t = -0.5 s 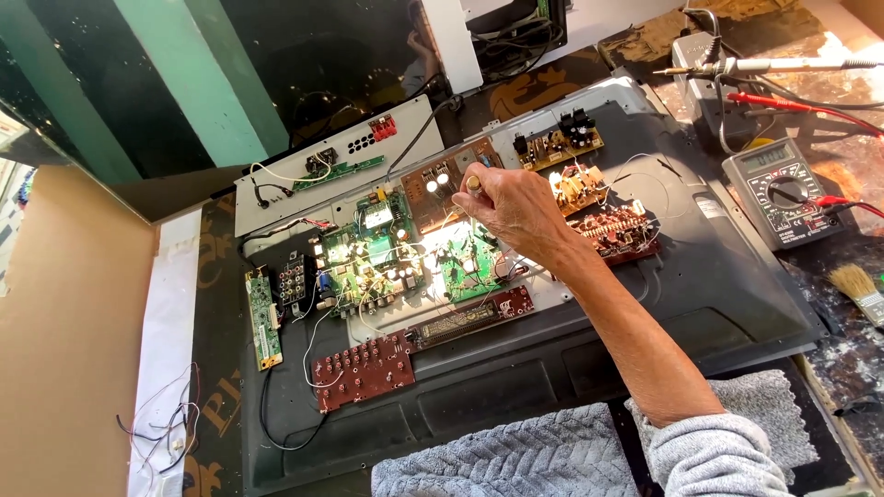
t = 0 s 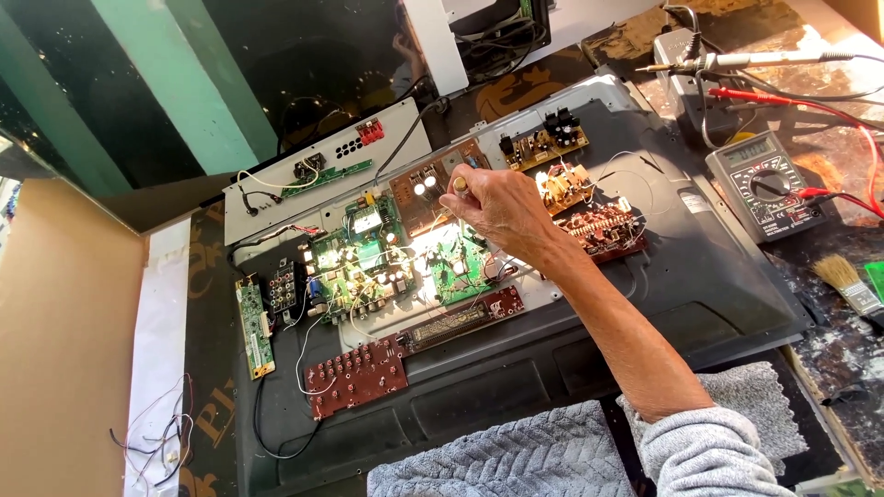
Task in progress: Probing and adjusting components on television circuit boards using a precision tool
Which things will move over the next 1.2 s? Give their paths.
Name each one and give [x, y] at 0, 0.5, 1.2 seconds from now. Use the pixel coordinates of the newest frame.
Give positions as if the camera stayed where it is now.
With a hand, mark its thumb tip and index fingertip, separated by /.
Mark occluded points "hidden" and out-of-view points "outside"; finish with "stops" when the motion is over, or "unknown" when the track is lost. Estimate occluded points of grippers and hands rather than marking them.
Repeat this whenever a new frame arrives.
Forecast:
screwdriver with clear handle and brass cap: [454, 199] [526, 153] [486, 210]
right hand: [448, 197]/[459, 200] [516, 127]/[528, 141] [472, 187]/[482, 199]

